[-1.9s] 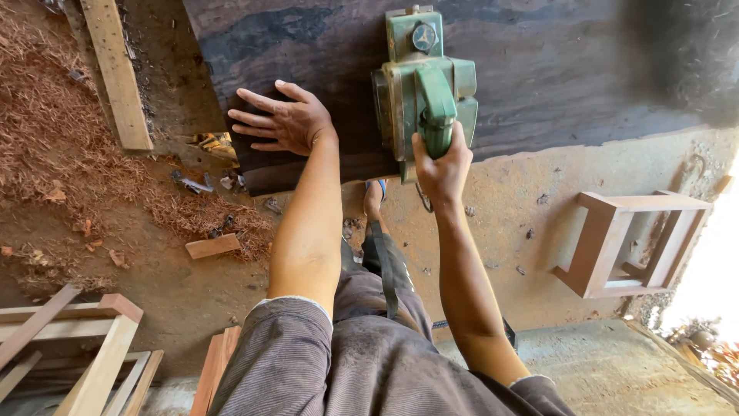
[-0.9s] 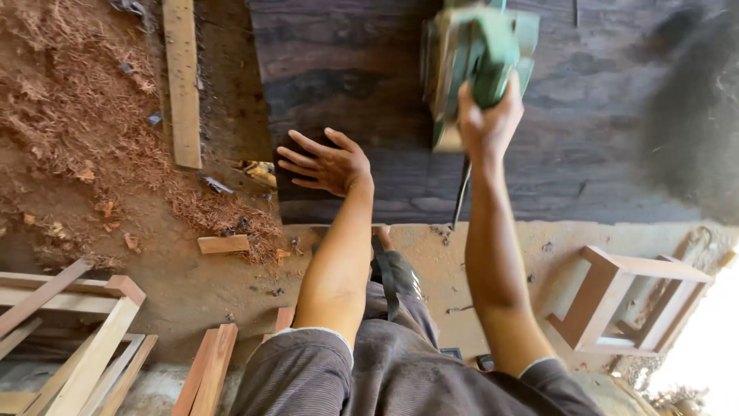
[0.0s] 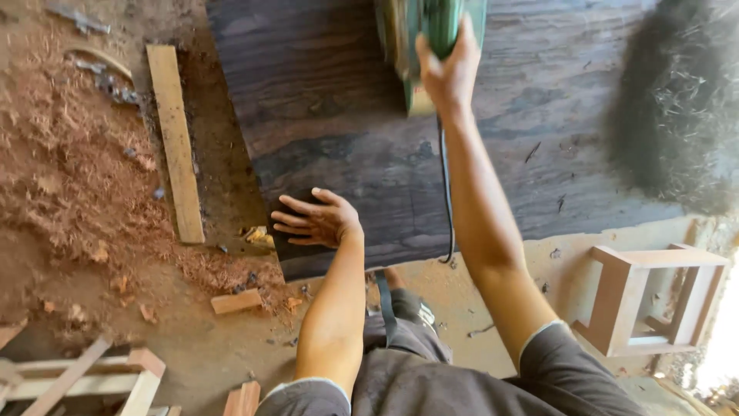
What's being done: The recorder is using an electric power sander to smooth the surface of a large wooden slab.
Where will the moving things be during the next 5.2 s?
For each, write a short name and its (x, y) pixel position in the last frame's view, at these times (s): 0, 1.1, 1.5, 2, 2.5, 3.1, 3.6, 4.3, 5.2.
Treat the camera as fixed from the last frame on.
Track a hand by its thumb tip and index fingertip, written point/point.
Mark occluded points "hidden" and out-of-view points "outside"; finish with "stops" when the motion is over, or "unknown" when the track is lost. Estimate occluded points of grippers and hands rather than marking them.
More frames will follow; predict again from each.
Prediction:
green electric planer: (430, 40) (431, 81) (434, 87) (431, 23) (434, 51) (443, 183) (443, 242) (454, 279) (442, 33)
left hand: (314, 190)/(278, 198) (314, 190)/(279, 199) (316, 192)/(281, 200) (317, 190)/(282, 199) (317, 191)/(281, 199) (318, 181)/(283, 190) (318, 179)/(283, 187) (318, 180)/(282, 188) (317, 173)/(280, 182)
right hand: (422, 47)/(440, 31) (425, 108)/(440, 94) (428, 123)/(443, 101) (426, 31)/(440, 19) (431, 72)/(446, 58) (439, 210)/(447, 196) (441, 280)/(447, 269) (452, 317)/(459, 306) (435, 55)/(446, 40)

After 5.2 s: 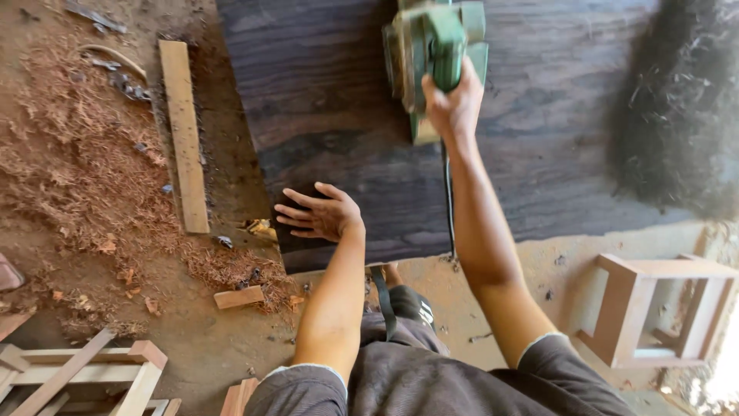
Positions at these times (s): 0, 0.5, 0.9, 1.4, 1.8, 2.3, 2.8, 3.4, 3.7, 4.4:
green electric planer: (436, 55) (438, 103) (435, 0) (413, 69) (420, 46) (471, 269) (486, 206) (487, 217) (483, 229) (479, 137)
right hand: (430, 76)/(441, 62) (432, 125)/(444, 105) (432, 15)/(443, 10) (409, 94)/(420, 80) (417, 56)/(429, 52) (469, 307)/(478, 299) (479, 232)/(488, 223) (479, 251)/(493, 239) (481, 268)/(488, 257) (475, 166)/(487, 156)

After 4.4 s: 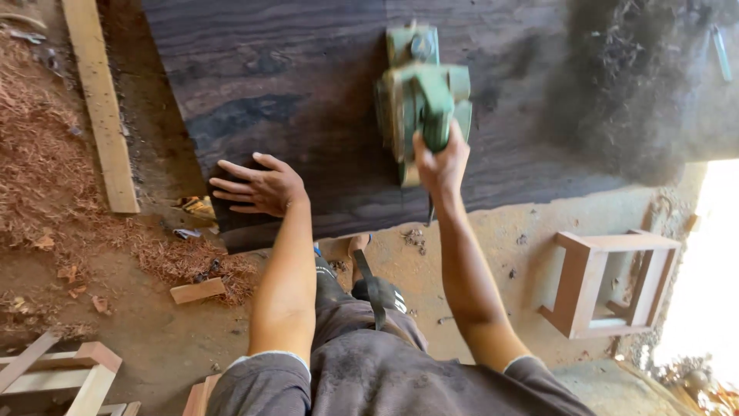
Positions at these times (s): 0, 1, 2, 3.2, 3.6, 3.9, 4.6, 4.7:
green electric planer: (423, 102) outside (437, 126) (441, 223) (437, 177) (432, 54) (434, 17) outside
left hand: (255, 156)/(217, 165) (257, 154)/(218, 161) (269, 143)/(231, 151) (264, 147)/(226, 155) (261, 145)/(222, 154) stops
right hand: (419, 133)/(431, 123) (424, 16)/(438, 1) (435, 127)/(446, 119) (440, 264)/(447, 251) (434, 217)/(446, 206) (427, 80)/(440, 71) (427, 54)/(442, 37) (429, 1)/outside

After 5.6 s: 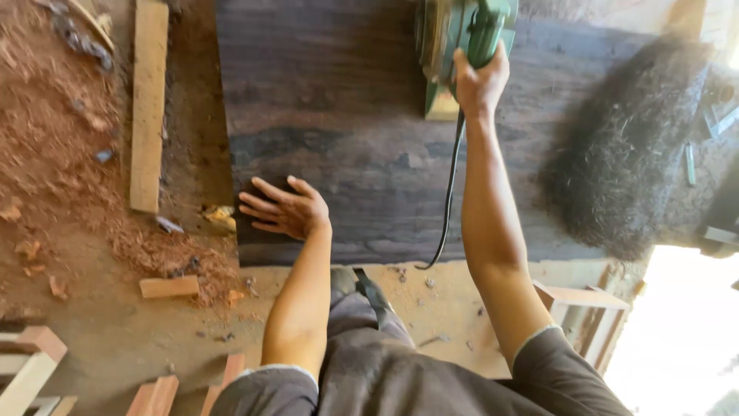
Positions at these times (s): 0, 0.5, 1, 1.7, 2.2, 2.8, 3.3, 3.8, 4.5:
green electric planer: (464, 40) (455, 93) (447, 163) (454, 56) (439, 61) (416, 112) (397, 139) (392, 28) (371, 28)
left hand: (290, 180)/(252, 182) (289, 184)/(252, 187) (291, 187)/(253, 190) (290, 187)/(252, 190) (290, 192)/(252, 195) stops
right hand: (460, 55)/(471, 49) (451, 120)/(461, 107) (439, 196)/(449, 184) (447, 83)/(456, 70) (433, 82)/(446, 69) (410, 137)/(420, 123) (390, 167)/(404, 147) (382, 55)/(395, 37) (364, 39)/(380, 36)

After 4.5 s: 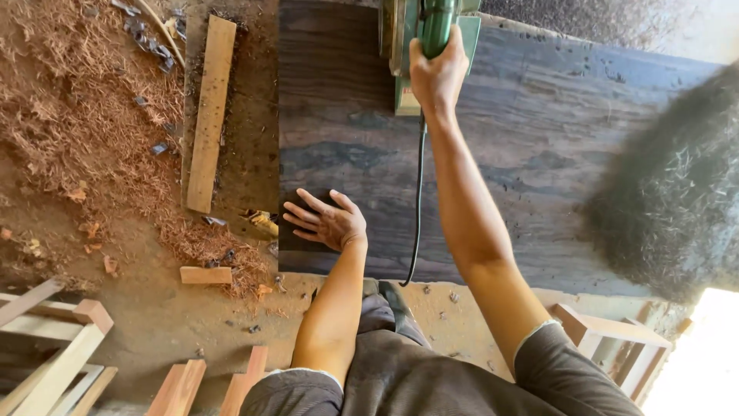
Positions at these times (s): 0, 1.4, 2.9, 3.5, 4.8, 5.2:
green electric planer: (427, 37) (491, 175) (493, 181) (499, 120) (464, 48) (405, 153)
left hand: (333, 192)/(297, 190) (332, 192)/(297, 192) (337, 194)/(302, 194) (340, 200)/(305, 199) (342, 202)/(306, 202) (203, 166)/(174, 165)
right hand: (419, 46)/(435, 45) (480, 201)/(493, 192) (480, 207)/(494, 196) (485, 154)/(498, 137) (456, 64)/(469, 58) (395, 185)/(410, 171)

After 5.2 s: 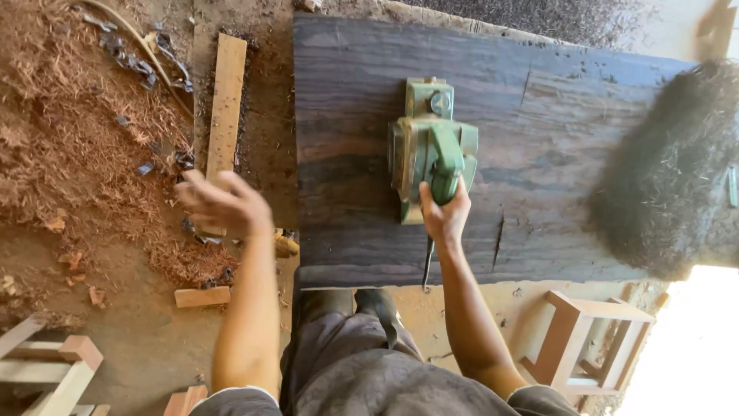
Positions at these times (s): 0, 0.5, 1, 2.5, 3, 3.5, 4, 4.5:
green electric planer: (433, 150) (422, 83) (393, 87) (486, 269) (495, 348) (489, 259) (480, 298) (479, 300)
left hand: (227, 175)/(195, 175) (189, 169)/(202, 184) (192, 168)/(203, 183) (200, 181)/(167, 183) (414, 312)/(424, 287) (367, 215)/(335, 215) stops
right hand: (425, 182)/(438, 167) (416, 107)/(425, 92) (390, 111)/(400, 100) (483, 302)/(493, 297) (493, 384)/(502, 374) (482, 291)/(490, 286) (476, 328)/(484, 317) (474, 330)/(482, 319)

